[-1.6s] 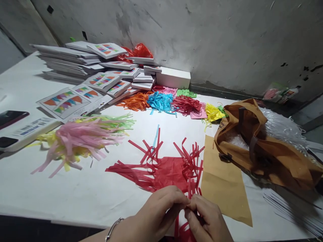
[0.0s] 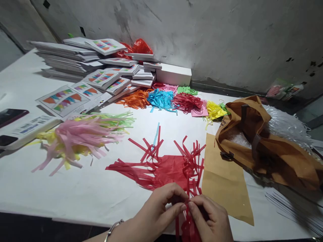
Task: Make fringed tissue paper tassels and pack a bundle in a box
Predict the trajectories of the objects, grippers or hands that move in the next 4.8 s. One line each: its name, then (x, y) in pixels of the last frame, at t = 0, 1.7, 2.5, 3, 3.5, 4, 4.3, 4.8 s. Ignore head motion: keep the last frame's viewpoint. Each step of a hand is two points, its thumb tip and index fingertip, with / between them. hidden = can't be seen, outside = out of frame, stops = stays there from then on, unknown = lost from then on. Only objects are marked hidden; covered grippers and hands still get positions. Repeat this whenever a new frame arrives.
red tissue tassel: (187, 226) (184, 232) (169, 175) (41, 134) stops
red fringed tissue sheet: (170, 171) (170, 171) (170, 171) (159, 173) (170, 173) (166, 179) (168, 180) (169, 177)
left hand: (185, 206)/(186, 204) (173, 210)/(176, 215) (108, 160)/(115, 163) (142, 188)/(152, 166) (159, 189)/(171, 179) (154, 189)/(159, 193) (154, 174)/(156, 181) (161, 179)/(167, 175)
right hand: (191, 203)/(186, 212) (185, 214)/(181, 208) unknown

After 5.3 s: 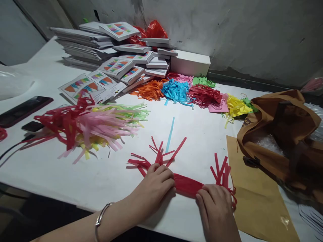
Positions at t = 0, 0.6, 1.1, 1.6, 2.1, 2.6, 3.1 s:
red fringed tissue sheet: (186, 186) (185, 182) (185, 193) (183, 190) (181, 191) (186, 190) (188, 191)
left hand: (174, 183)/(174, 189) (177, 176)/(177, 178) (176, 189)/(174, 194) (175, 186)/(176, 190) (176, 186)/(178, 191) (175, 182)/(176, 188) (183, 191)/(179, 195)
right hand: (201, 195)/(197, 196) (196, 191)/(187, 190) (201, 196)/(194, 198) (195, 192)/(189, 192) (185, 190)/(180, 195) (201, 191)/(197, 195) (194, 194)/(186, 192)

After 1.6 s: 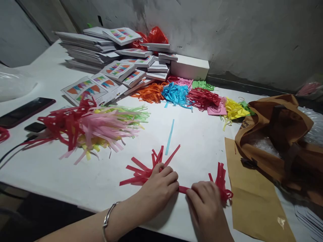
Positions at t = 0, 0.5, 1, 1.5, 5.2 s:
red fringed tissue sheet: (183, 190) (181, 189) (184, 190) (184, 187) (198, 188)
left hand: (174, 186)/(175, 191) (176, 186)/(177, 191) (174, 183)/(175, 189) (182, 191)/(178, 195) (205, 199)/(201, 197)
right hand: (194, 192)/(188, 192) (184, 190)/(179, 195) (200, 191)/(196, 195) (193, 194)/(185, 192) unknown

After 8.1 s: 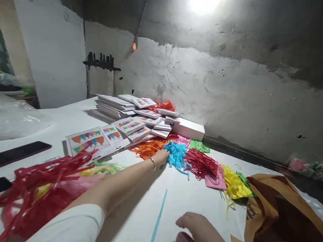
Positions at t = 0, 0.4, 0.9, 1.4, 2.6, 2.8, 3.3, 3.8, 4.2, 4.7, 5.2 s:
blue fringed tissue sheet: hidden hidden hidden hidden hidden hidden hidden hidden hidden (178, 164) (189, 165)
stack of blue fringed tissue: (176, 155) (175, 154) (177, 154) (174, 151) (172, 152) (172, 152) (172, 152) (172, 152) (172, 152) (176, 152) (175, 130)
left hand: (172, 159)/(172, 155) (169, 160)/(169, 157) (171, 159)/(170, 158) (170, 156)/(169, 155) (174, 161)/(172, 161) (173, 162)/(171, 163) (173, 163)/(171, 164) unknown

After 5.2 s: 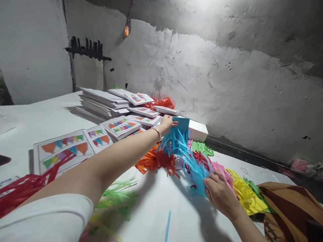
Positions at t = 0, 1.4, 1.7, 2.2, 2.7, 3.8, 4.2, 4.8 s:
blue fringed tissue sheet: (198, 178) outside outside hidden outside outside hidden outside
stack of blue fringed tissue: (178, 133) (185, 157) stops
left hand: (179, 117)/(178, 116) outside outside unknown
right hand: (208, 184)/(203, 187) outside outside unknown

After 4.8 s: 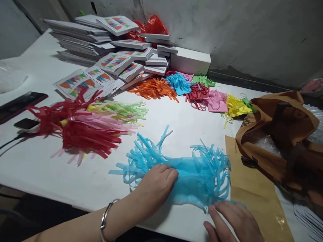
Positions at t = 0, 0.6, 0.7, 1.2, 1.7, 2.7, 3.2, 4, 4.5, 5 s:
blue fringed tissue sheet: (186, 179) (182, 178) (185, 175) (182, 174) (181, 172) (180, 175) (180, 174) (178, 177) (180, 174) (177, 175)
left hand: (169, 178)/(174, 181) (167, 181)/(170, 186) (168, 177)/(169, 185) (167, 180)/(169, 187) (167, 161)/(166, 166) (172, 175)/(170, 178) (170, 163)/(165, 170) (174, 168)/(172, 174) (172, 164)/(169, 172) (171, 165)/(171, 175)

